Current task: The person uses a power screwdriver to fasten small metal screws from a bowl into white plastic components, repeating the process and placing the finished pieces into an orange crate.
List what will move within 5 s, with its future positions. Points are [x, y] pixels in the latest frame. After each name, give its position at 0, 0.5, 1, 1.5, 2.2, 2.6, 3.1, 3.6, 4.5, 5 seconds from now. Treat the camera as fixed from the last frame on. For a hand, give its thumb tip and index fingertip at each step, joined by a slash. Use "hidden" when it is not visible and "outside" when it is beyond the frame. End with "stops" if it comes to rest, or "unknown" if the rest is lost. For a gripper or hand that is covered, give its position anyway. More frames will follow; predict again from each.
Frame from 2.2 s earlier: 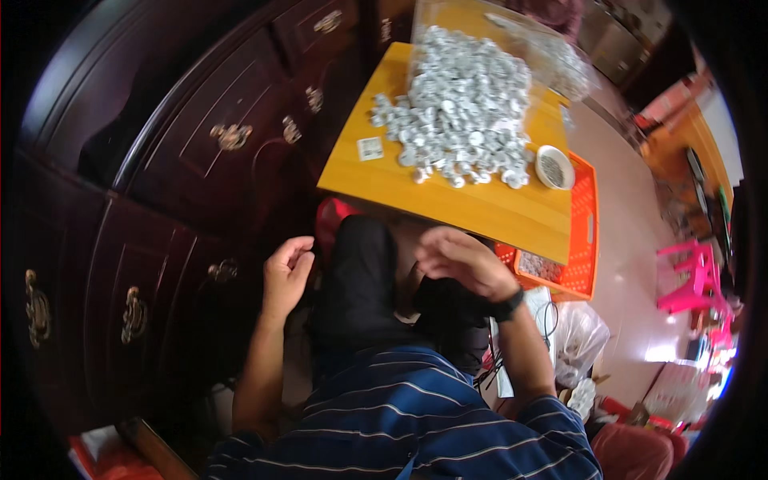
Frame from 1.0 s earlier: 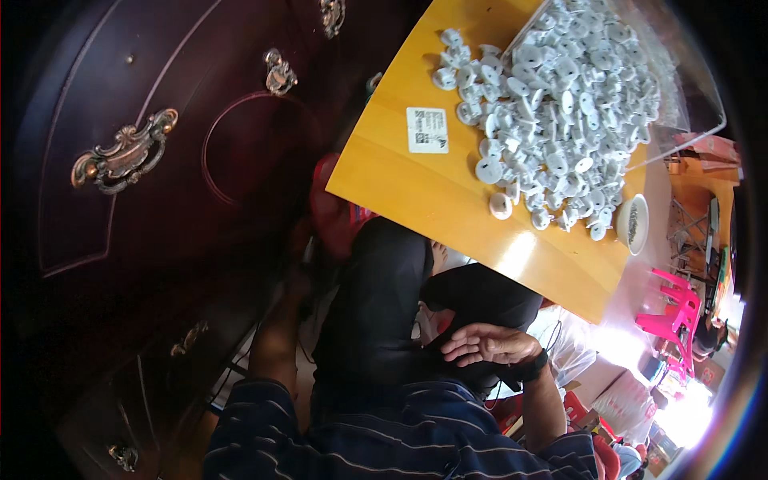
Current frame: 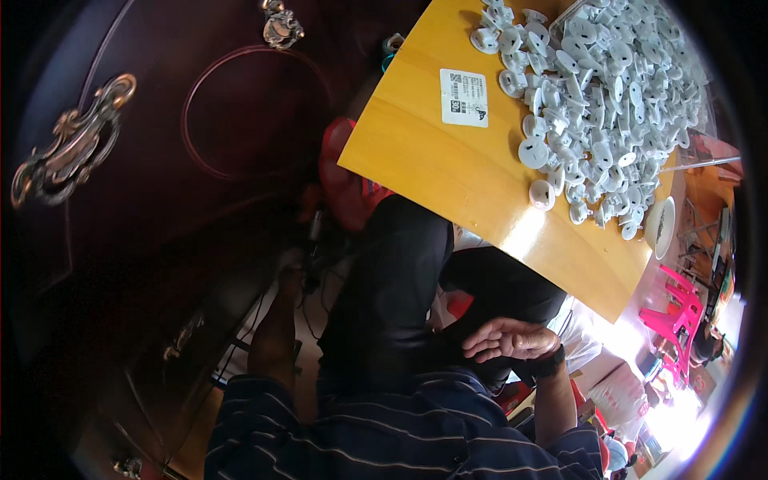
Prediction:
silver and black power screwdriver: [316, 228] [314, 226] [306, 234] [296, 258] [440, 134] [475, 122] stops
left hand: [301, 262]/[301, 259] [311, 235]/[306, 238] [300, 252]/[305, 257] [280, 305]/[288, 296] [394, 160]/[364, 138] [433, 158]/[418, 96] [314, 299]/[312, 297] [322, 294]/[311, 280] [317, 297]/[314, 285] [337, 372]/[331, 365]
right hand: [518, 338]/[476, 335] [517, 334]/[474, 330] [513, 329]/[472, 319] [514, 332]/[477, 315] [512, 330]/[477, 316] [515, 329]/[479, 318] [519, 332]/[478, 325] [525, 339]/[483, 334] [525, 332]/[481, 324] [464, 346]/[443, 322]

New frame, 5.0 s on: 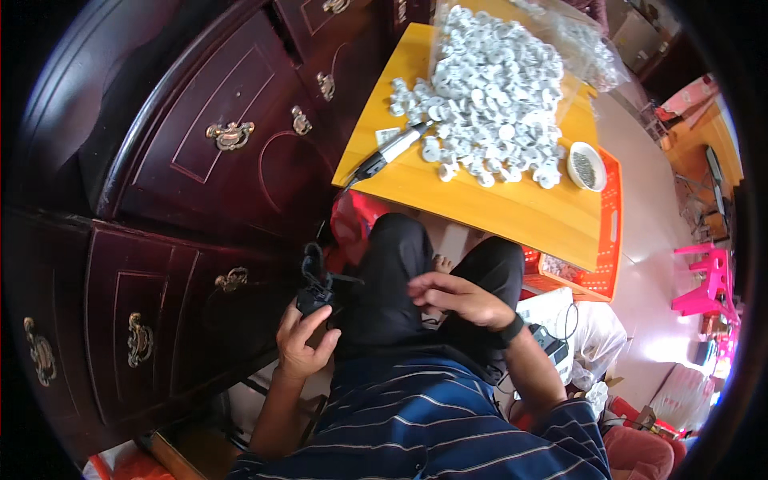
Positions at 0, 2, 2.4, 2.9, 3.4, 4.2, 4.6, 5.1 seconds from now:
left hand: [337, 331]/[329, 310] [383, 344]/[382, 328] [372, 321]/[382, 314] [378, 299]/[376, 302] [371, 291]/[379, 269] [348, 295]/[358, 267] [374, 292]/[383, 262] [368, 280]/[359, 232]
right hand: [431, 294]/[415, 286] [390, 315]/[386, 312] [393, 309]/[389, 304] [386, 318]/[394, 291] [386, 325]/[386, 298] [379, 329]/[376, 301] [375, 338]/[369, 314] [367, 342]/[360, 319]

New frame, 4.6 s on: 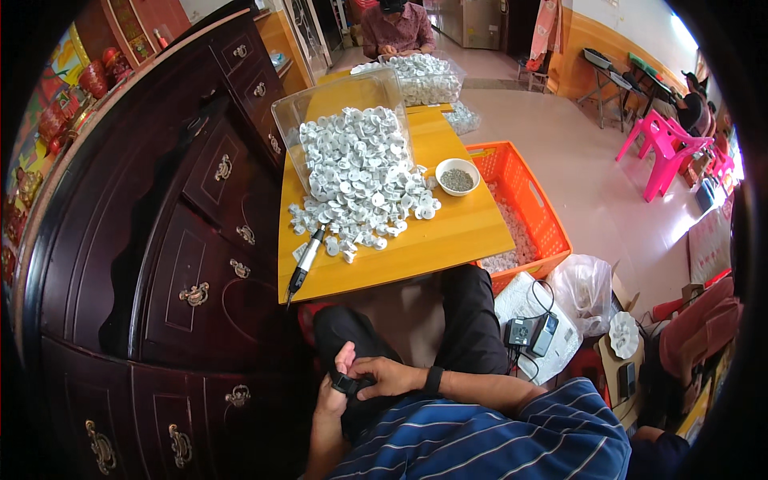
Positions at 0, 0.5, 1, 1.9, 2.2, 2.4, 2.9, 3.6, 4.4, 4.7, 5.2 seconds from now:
left hand: [342, 366]/[344, 343] [331, 359]/[317, 330] [302, 324]/[318, 302] [421, 420]/[448, 394] [413, 407]/[441, 377] [382, 374]/[411, 340] [404, 401]/[448, 359] [393, 398]/[467, 407] [391, 415]/[460, 425] [406, 422]/[461, 433] [422, 395]/[459, 404]
right hand: [361, 399]/[348, 383] [358, 405]/[343, 390] [352, 408]/[336, 393] [350, 378]/[347, 386] [362, 382]/[352, 386] [371, 378]/[356, 381] [379, 409]/[369, 410] [353, 405]/[346, 402] [352, 393]/[335, 398] [359, 393]/[347, 400] [340, 398]/[335, 386]

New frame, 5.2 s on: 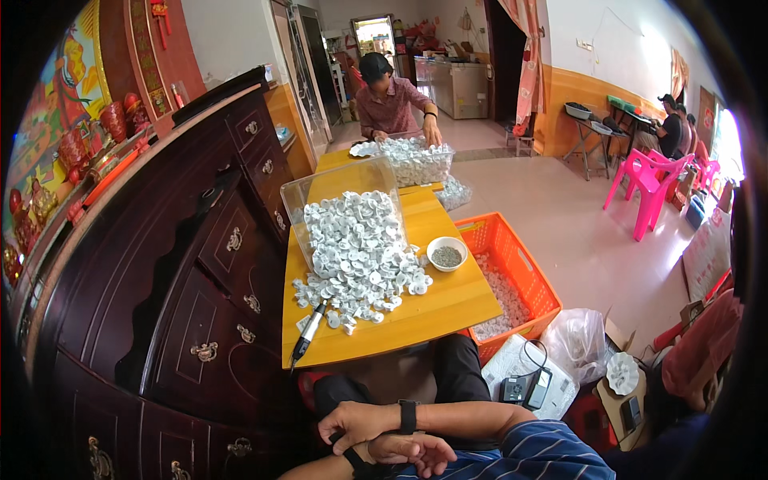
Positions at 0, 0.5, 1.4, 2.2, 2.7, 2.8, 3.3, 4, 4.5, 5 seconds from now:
left hand: [418, 448]/[454, 456] [417, 443]/[445, 437] [382, 399]/[379, 396] [364, 380]/[359, 379] [302, 379]/[314, 370] [279, 374]/[288, 355] [241, 318]/[257, 296] [281, 395]/[312, 380] [341, 430]/[339, 424] [329, 429]/[332, 423]
right hand: [340, 454]/[336, 443] [353, 454]/[337, 448] [334, 435]/[341, 429] [342, 435]/[347, 430] [410, 373]/[402, 369] [439, 327]/[422, 319] [388, 264]/[378, 251] [420, 335]/[386, 346] [400, 448]/[400, 445] [393, 411]/[388, 404]

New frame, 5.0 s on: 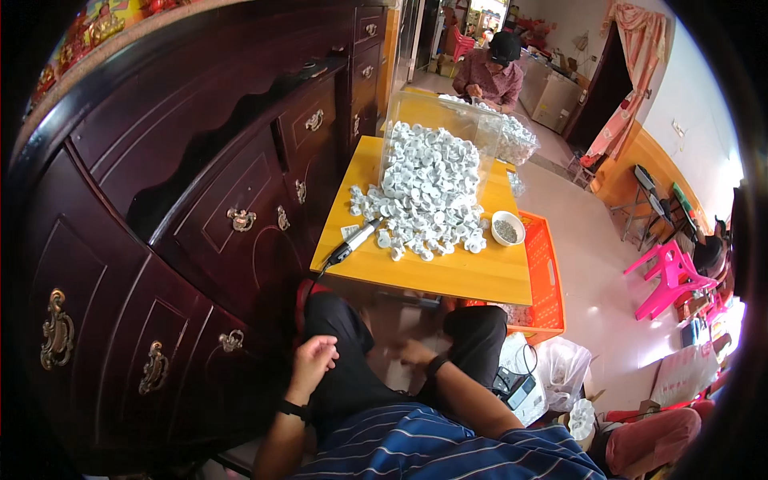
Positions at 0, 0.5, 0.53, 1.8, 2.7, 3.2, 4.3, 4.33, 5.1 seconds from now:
silver and black power screwdriver: [354, 241] [354, 241] [354, 241] [354, 241] [354, 241] [356, 234] [346, 265] [347, 268] [393, 317]
left hand: [331, 347]/[335, 342] [354, 283]/[359, 282] [355, 281]/[361, 281] [347, 321]/[357, 321] [361, 317]/[367, 312] [358, 269]/[357, 241] [354, 261]/[358, 266] [358, 264]/[360, 269] [400, 330]/[401, 319]
right hand: [390, 353]/[386, 344] [490, 284]/[484, 279] [492, 285]/[485, 281] [383, 377]/[376, 376] [371, 354]/[368, 350] [410, 315]/[403, 312] [457, 270]/[460, 271] [457, 270]/[460, 270] [430, 267]/[424, 274]

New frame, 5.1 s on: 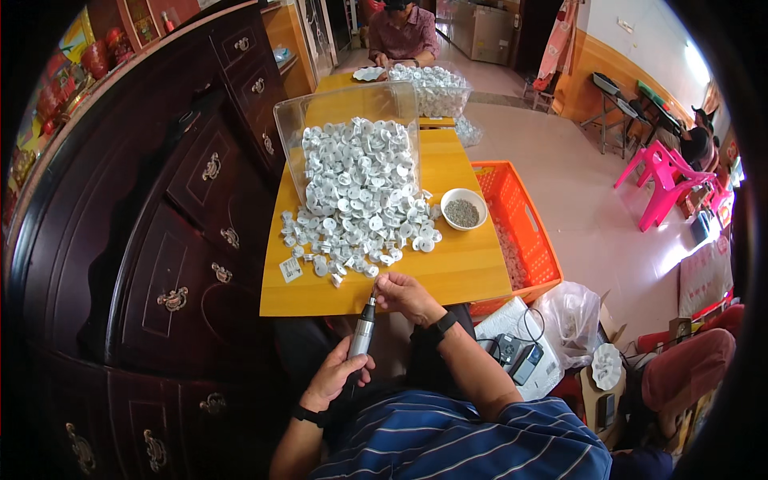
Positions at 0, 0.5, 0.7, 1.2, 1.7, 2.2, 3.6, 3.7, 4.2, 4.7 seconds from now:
round white plastic component: [426, 245] [426, 245] [426, 245] [426, 245] [426, 245] [426, 245] [421, 263] [408, 269] [393, 279] [390, 281]
left hand: [365, 357]/[367, 342] [370, 368]/[363, 345] [369, 367]/[360, 343] [370, 369]/[362, 346] [370, 363]/[360, 335] [366, 367]/[367, 351] [371, 371]/[370, 349] [376, 366]/[373, 346] [384, 355]/[376, 334] [384, 349]/[375, 332]
right hand: [380, 278]/[377, 286] [381, 280]/[378, 288] [381, 281]/[376, 290] [378, 279]/[374, 289] [379, 281]/[375, 289] [375, 288]/[371, 297] [418, 262]/[419, 255] [409, 265]/[405, 263] [393, 278]/[390, 269] [388, 283]/[385, 273]

